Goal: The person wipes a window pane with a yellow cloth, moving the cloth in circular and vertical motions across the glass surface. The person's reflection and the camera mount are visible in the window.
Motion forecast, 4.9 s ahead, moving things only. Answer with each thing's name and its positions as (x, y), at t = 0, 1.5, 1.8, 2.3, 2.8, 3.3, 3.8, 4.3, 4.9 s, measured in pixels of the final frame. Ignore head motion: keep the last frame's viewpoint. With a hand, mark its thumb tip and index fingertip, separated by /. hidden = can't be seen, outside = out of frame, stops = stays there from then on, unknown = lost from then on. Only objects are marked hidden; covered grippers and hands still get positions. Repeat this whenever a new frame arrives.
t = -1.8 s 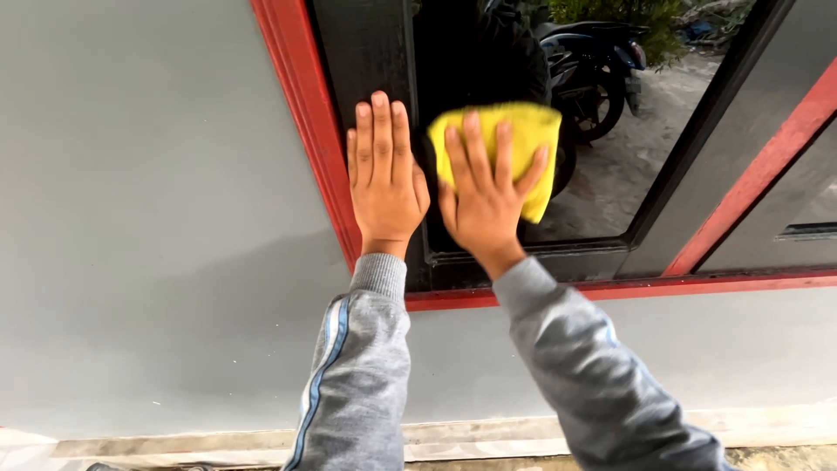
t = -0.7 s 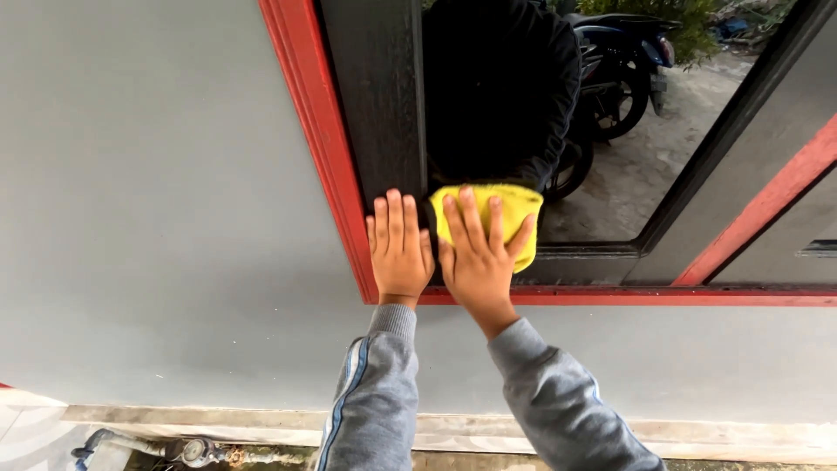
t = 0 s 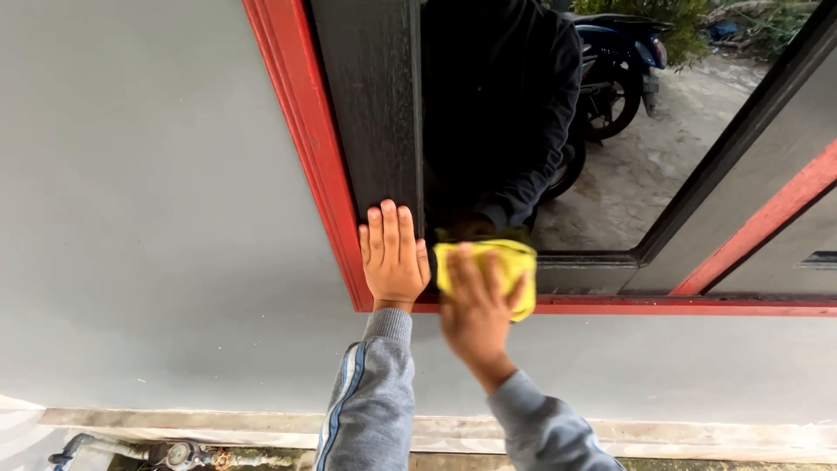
yellow cloth: (487, 277) (542, 266) (614, 276) (632, 247) (649, 224) (641, 260) (639, 260) (677, 186) (651, 203)
left hand: (422, 243)/(404, 208) (426, 247)/(407, 211) (425, 247)/(405, 211) (427, 247)/(404, 211) (426, 247)/(400, 211) (562, 257)/(569, 218) (566, 235)/(582, 197) (554, 236)/(572, 199) (545, 235)/(564, 200)
right hand: (452, 290)/(447, 253) (497, 281)/(503, 242) (567, 286)/(591, 251) (587, 251)/(621, 213) (601, 223)/(644, 182) (593, 262)/(616, 223) (594, 265)/(614, 226) (614, 192)/(658, 144) (613, 205)/(649, 165)

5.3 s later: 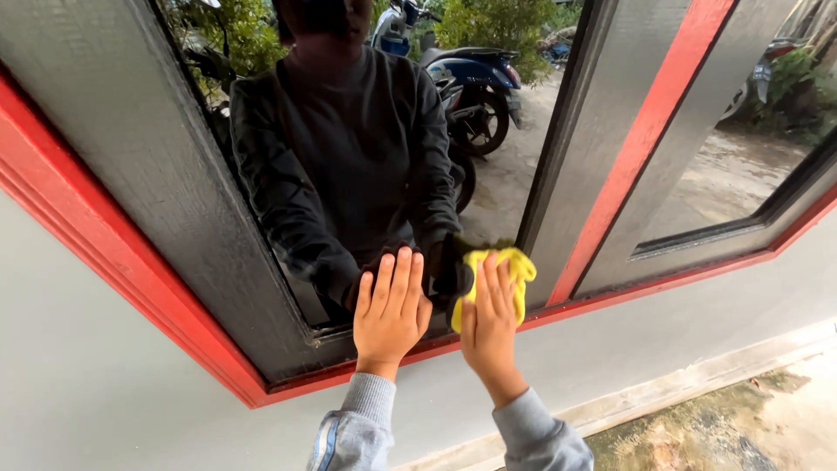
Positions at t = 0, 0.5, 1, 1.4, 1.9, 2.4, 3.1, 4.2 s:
yellow cloth: (493, 287) (506, 240) (494, 292) (510, 217) (500, 263) (517, 215) (538, 134) (420, 96)
left hand: (415, 289)/(422, 255) (413, 291)/(422, 257) (416, 292)/(423, 258) (413, 293)/(422, 258) (417, 295)/(422, 259) (418, 294)/(422, 261) (421, 298)/(423, 265) (228, 81)/outside
right hand: (468, 297)/(479, 263) (475, 249)/(489, 207) (463, 302)/(475, 265) (468, 230)/(485, 185) (466, 274)/(479, 236) (478, 228)/(497, 183) (486, 146)/(509, 82) (372, 185)/(324, 108)

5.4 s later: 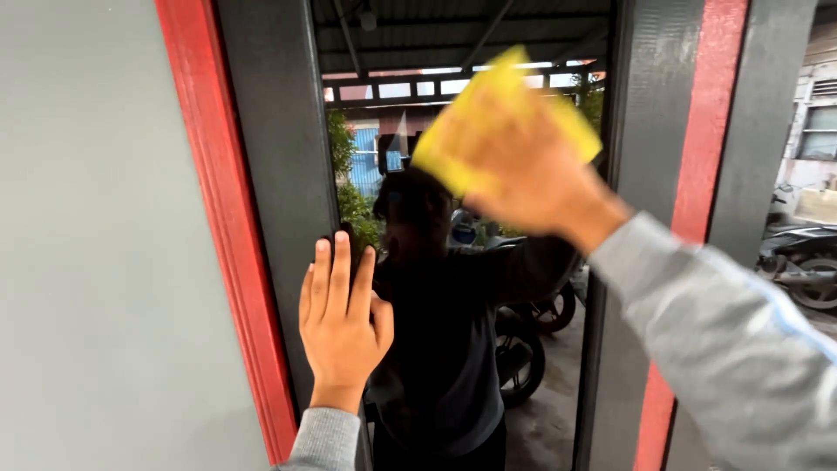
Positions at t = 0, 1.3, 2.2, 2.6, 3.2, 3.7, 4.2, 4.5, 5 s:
yellow cloth: (507, 128) (425, 121) (387, 3) outside outside (503, 52) (429, 132) (450, 147) (472, 146)
left hand: (365, 291)/(371, 251) (322, 246)/(297, 197) (301, 101)/(274, 32) (309, 102)/(282, 33) (321, 111)/(305, 41) (314, 117)/(300, 45) (321, 127)/(298, 45) (320, 130)/(302, 50) (311, 128)/(288, 64)
right hand: (462, 173)/(424, 141) (355, 135)/(365, 61) outside outside outside (446, 74)/outside (375, 165)/(377, 96) (392, 182)/(389, 114) (409, 160)/(429, 85)

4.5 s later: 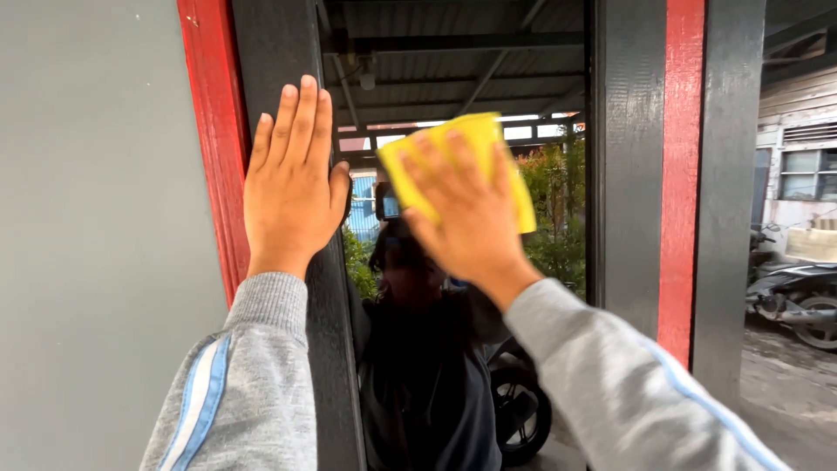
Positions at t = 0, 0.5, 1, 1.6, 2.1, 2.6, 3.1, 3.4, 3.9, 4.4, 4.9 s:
yellow cloth: (458, 177) (478, 175) (513, 163) (506, 207) (524, 231) (457, 253) (520, 265) (533, 286) (454, 289) (553, 287) (444, 360)
left hand: (338, 165)/(325, 95) (330, 163)/(312, 108) (319, 174)/(314, 122) (341, 218)/(330, 165) (342, 218)/(328, 166) (330, 226)/(317, 177) (322, 229)/(310, 178) (323, 227)/(310, 176) (326, 228)/(314, 175) (335, 248)/(323, 198) (338, 274)/(328, 229)
right hand: (405, 210)/(401, 149) (420, 189)/(437, 123) (458, 185)/(464, 123) (446, 212)/(475, 156) (476, 242)/(493, 186) (408, 259)/(432, 207) (479, 272)/(497, 224) (492, 273)/(526, 237) (405, 328)/(403, 277) (499, 297)/(522, 245) (433, 418)/(387, 385)

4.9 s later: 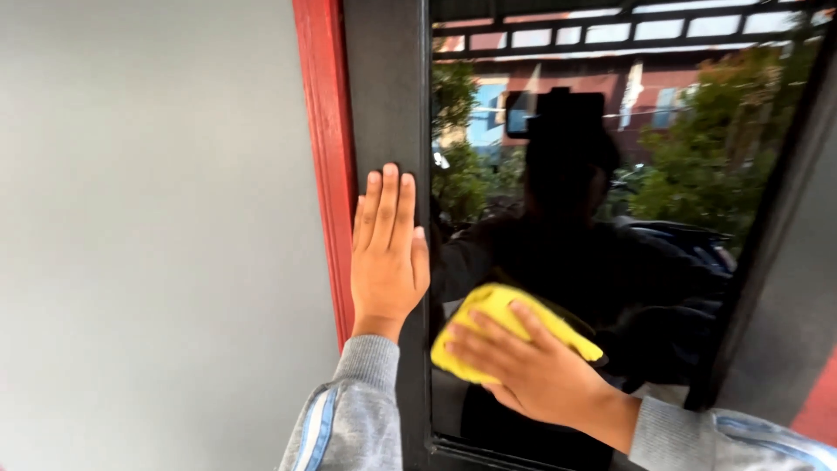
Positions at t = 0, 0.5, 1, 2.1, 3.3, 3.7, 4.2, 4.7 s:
yellow cloth: (510, 334) (532, 203) (503, 298) (624, 190) (598, 343) (650, 339) (690, 360) (667, 393)
left hand: (414, 228)/(409, 181) (418, 232)/(419, 183) (411, 239)/(412, 191) (407, 242)/(410, 194) (443, 337)/(426, 291) (447, 339)/(431, 293) (449, 363)/(431, 317) (455, 396)/(433, 354)
right hand: (487, 384)/(446, 344) (488, 280)/(446, 231) (492, 368)/(438, 334) (553, 231)/(563, 159) (541, 390)/(532, 329) (593, 387)/(569, 329) (605, 374)/(633, 315) (588, 396)/(622, 349)

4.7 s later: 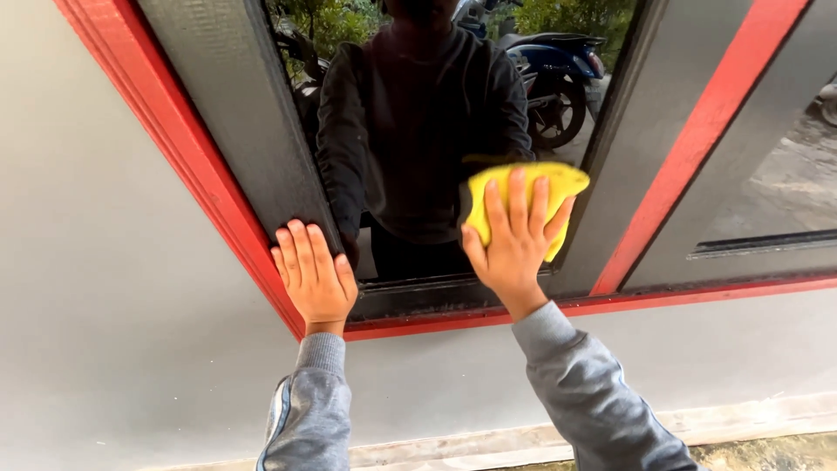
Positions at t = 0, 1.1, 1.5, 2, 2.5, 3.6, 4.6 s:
yellow cloth: (523, 209) (448, 235) (430, 212) (409, 261) (390, 194) (456, 303) (422, 303)
right hand: (461, 228)/(487, 179) (395, 258)/(403, 210) (371, 234)/(381, 180) (365, 280)/(367, 242) (335, 212)/(332, 162) (429, 323)/(414, 285) (386, 331)/(378, 294)

